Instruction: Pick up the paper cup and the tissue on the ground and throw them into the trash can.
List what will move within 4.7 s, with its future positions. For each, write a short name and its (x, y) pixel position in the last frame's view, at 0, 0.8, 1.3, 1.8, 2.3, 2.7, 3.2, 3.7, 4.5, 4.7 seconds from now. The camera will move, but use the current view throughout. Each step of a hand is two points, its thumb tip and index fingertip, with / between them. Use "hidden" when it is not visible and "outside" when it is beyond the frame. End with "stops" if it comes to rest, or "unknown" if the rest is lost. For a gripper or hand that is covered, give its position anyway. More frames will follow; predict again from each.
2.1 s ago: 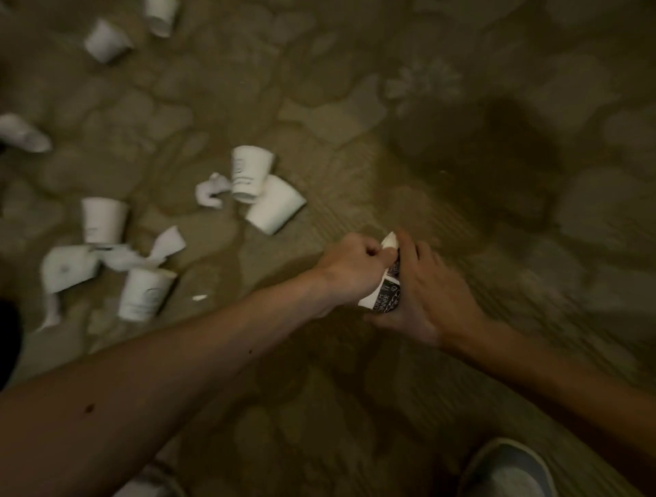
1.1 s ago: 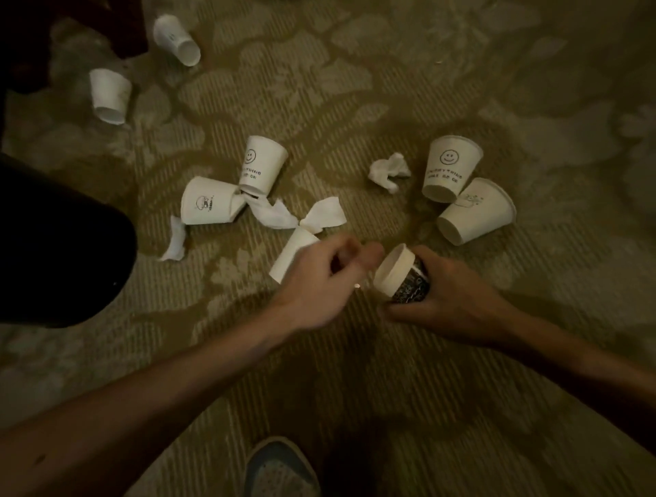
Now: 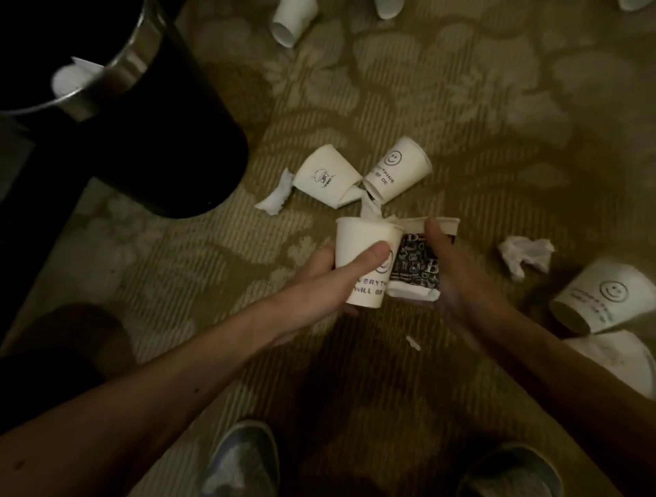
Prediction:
black patterned paper cup: (418, 261) (490, 265) (522, 276) (569, 291) (630, 308) (633, 309) (542, 318) (519, 314) outside outside
white smiley paper cup: (366, 260) (454, 296) (484, 303) (528, 317) (581, 326) (583, 325) (512, 354) (484, 348) outside outside
twisted white tissue: (370, 208) (370, 208) (374, 249) hidden hidden hidden hidden hidden hidden hidden
crumpled white tissue: (426, 255) (426, 255) (426, 255) (441, 259) hidden hidden hidden hidden hidden hidden
crumpled white tissue: (526, 254) (526, 254) (526, 254) (526, 254) (526, 254) (512, 271) hidden hidden hidden hidden
left hand: (387, 249)/(382, 253) (413, 309)/(440, 246) (388, 262)/(378, 244) (458, 265)/(446, 247) (528, 244)/(502, 247) (536, 267)/(499, 258) (425, 350)/(427, 331) (418, 333)/(418, 337) unknown
right hand: (423, 222)/(394, 233) (447, 283)/(472, 249) (483, 289)/(506, 258) (529, 300)/(546, 273) (602, 314)/(592, 282) (596, 311)/(597, 285) (504, 333)/(515, 303) (476, 329)/(492, 297) outside outside

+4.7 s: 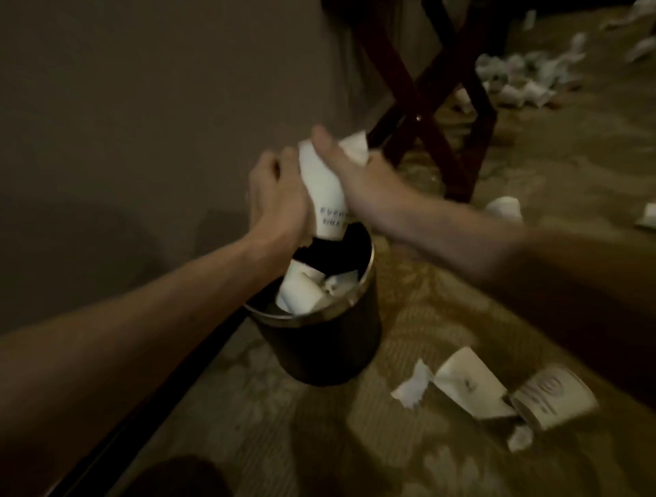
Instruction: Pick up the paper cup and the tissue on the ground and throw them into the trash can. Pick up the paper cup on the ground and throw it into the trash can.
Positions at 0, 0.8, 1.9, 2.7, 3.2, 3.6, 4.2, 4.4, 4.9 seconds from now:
black patterned paper cup: (355, 148) (345, 262) (345, 262) (345, 262) (345, 262) (345, 262) (345, 262) hidden hidden
white smiley paper cup: (328, 190) (312, 254) stops
torn paper cup with cartoon figure: (472, 383) (472, 383) (463, 387) (549, 380) (581, 395) (597, 417) (548, 325) (457, 233) (318, 243)
white smiley paper cup: (554, 398) (554, 398) (554, 398) (531, 412) (550, 417) (562, 434) hidden hidden hidden
white tissue strip: (413, 385) (413, 385) (421, 390) (445, 403) hidden hidden hidden hidden hidden
small white tissue piece: (520, 439) (520, 439) (520, 439) (520, 439) (525, 429) (540, 439) hidden hidden hidden
left hand: (290, 151)/(297, 170) (296, 232)/(299, 250) (426, 396)/(420, 390) (466, 396)/(459, 396) (543, 439)/(527, 427) (535, 420)/(527, 432) (512, 297)/(504, 316) (418, 198)/(414, 220) (282, 215)/(282, 236)
right hand: (308, 136)/(338, 158) (339, 272)/(353, 255) (461, 396)/(469, 353) (541, 373)/(550, 368) (580, 386)/(585, 377) (603, 409)/(609, 392) (570, 315)/(560, 331) (475, 222)/(465, 228) (315, 234)/(337, 228)

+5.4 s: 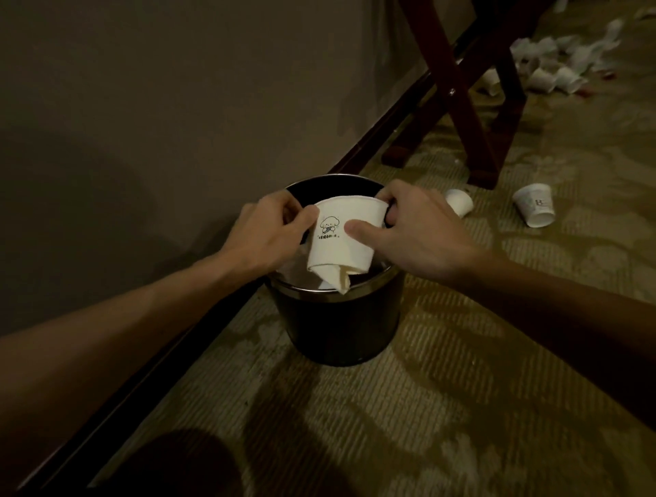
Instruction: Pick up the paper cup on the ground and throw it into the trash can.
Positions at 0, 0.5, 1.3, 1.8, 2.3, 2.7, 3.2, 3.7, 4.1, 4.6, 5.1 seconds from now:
torn paper cup with cartoon figure: (344, 236) (304, 169) hidden hidden hidden hidden hidden hidden hidden hidden hidden
white smiley paper cup: hidden hidden hidden outside outside outside outside outside (511, 143) (376, 193) (374, 205)
white paper cup with small drawing: outside outside outside outside outside outside outside (639, 435) (402, 149) (327, 158) (329, 186)
left hand: (314, 199)/(307, 217) (291, 151)/(275, 134) (362, 204)/(335, 224) outside outside outside outside outside/(643, 394) (451, 168)/(398, 98) (344, 166)/(316, 124) (331, 183)/(306, 169)
right hand: (343, 223)/(369, 205) (324, 156)/(328, 143) (397, 217)/(418, 223) outside outside outside outside outside (475, 163)/(510, 97) (366, 204)/(388, 163) (377, 213)/(391, 203)

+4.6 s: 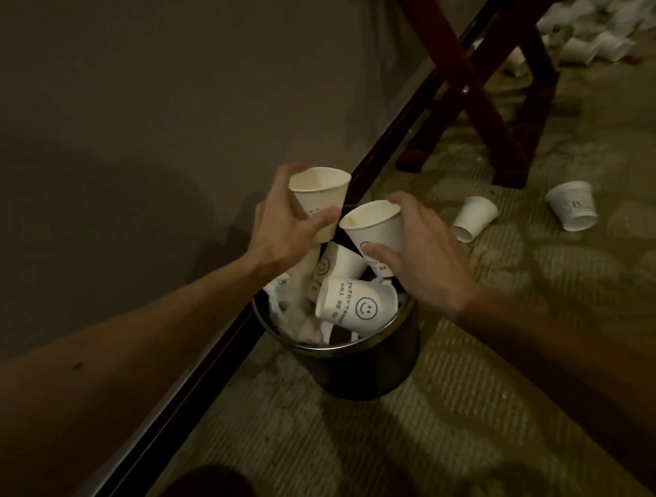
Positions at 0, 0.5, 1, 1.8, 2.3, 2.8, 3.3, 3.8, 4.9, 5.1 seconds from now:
white paper cup with small drawing: (320, 201) (329, 224) (298, 214) stops
white paper cup with cloud drawing: (475, 218) (475, 218) (475, 218) (488, 215) (509, 210) (636, 213) outside outside outside outside
doodle-covered paper cup: (573, 205) (573, 205) (573, 205) (556, 191) (570, 192) outside outside outside outside outside
left hand: (338, 208)/(306, 165) (328, 223)/(305, 205) (462, 133)/(437, 167) (498, 231)/(476, 200) (519, 230)/(501, 201) (643, 232)/outside outside outside outside outside
right hand: (365, 246)/(387, 198) (379, 251)/(395, 237) (488, 188)/(512, 199) (543, 201)/(563, 176) (562, 191)/(580, 173) outside outside outside outside outside

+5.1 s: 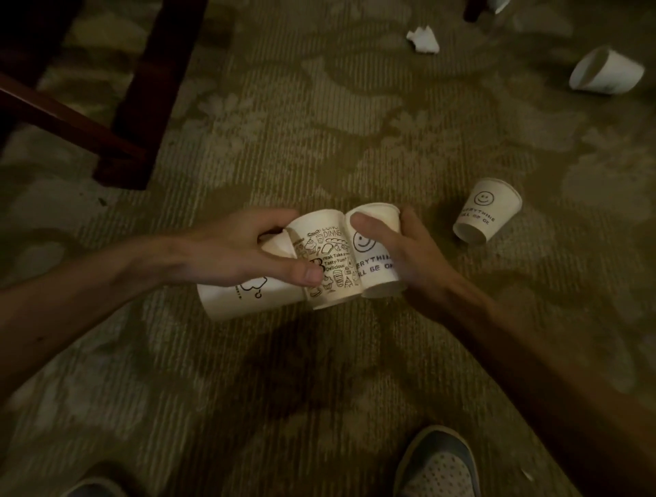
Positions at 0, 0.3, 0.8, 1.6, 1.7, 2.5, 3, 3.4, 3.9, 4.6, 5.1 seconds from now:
white paper cup with cloud drawing: (251, 284) (192, 285) hidden hidden hidden hidden hidden hidden hidden hidden hidden
doodle-covered paper cup: (325, 257) (260, 241) hidden hidden hidden hidden hidden hidden hidden hidden hidden
white smiley paper cup: (375, 250) (337, 221) outside hidden hidden hidden hidden hidden hidden hidden hidden
white smiley paper cup: (487, 210) (487, 210) (487, 210) (487, 210) (487, 210) (487, 210) (487, 210) (487, 210) (487, 210) (528, 253) (571, 290)
left hand: (321, 280)/(317, 250) (267, 267)/(280, 242) unknown
right hand: (350, 221)/(365, 215) (303, 217)/(316, 181) unknown

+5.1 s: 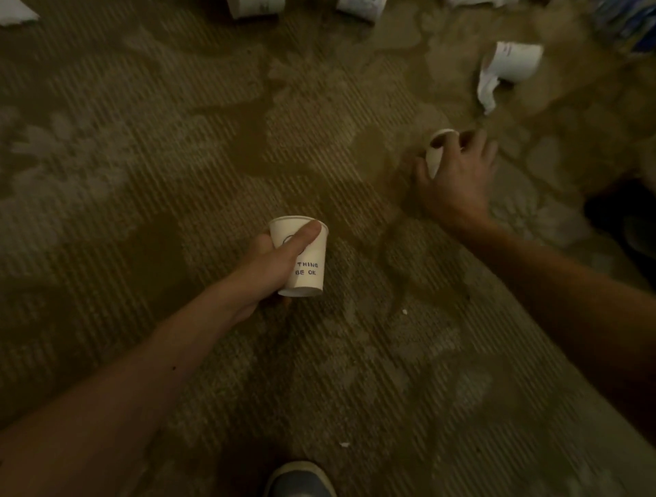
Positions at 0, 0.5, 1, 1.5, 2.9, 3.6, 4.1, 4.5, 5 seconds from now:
white smiley paper cup: (300, 256) (288, 256) (246, 262) (90, 246) outside (589, 25) stops
white paper cup with cloud drawing: (442, 154) (434, 164) (308, 257) (330, 285) outside outside (561, 92) (572, 87) (564, 73)
long white tissue: (487, 90) (487, 90) (487, 90) (487, 90) (487, 90) (487, 90) (486, 85) (492, 88) (480, 78)
left hand: (314, 221)/(308, 242) (303, 223)/(294, 238) (251, 238)/(257, 255) unknown
right hand: (417, 159)/(437, 146) (415, 164)/(437, 147) (291, 255)/(315, 220) (366, 101)/(326, 232) unknown

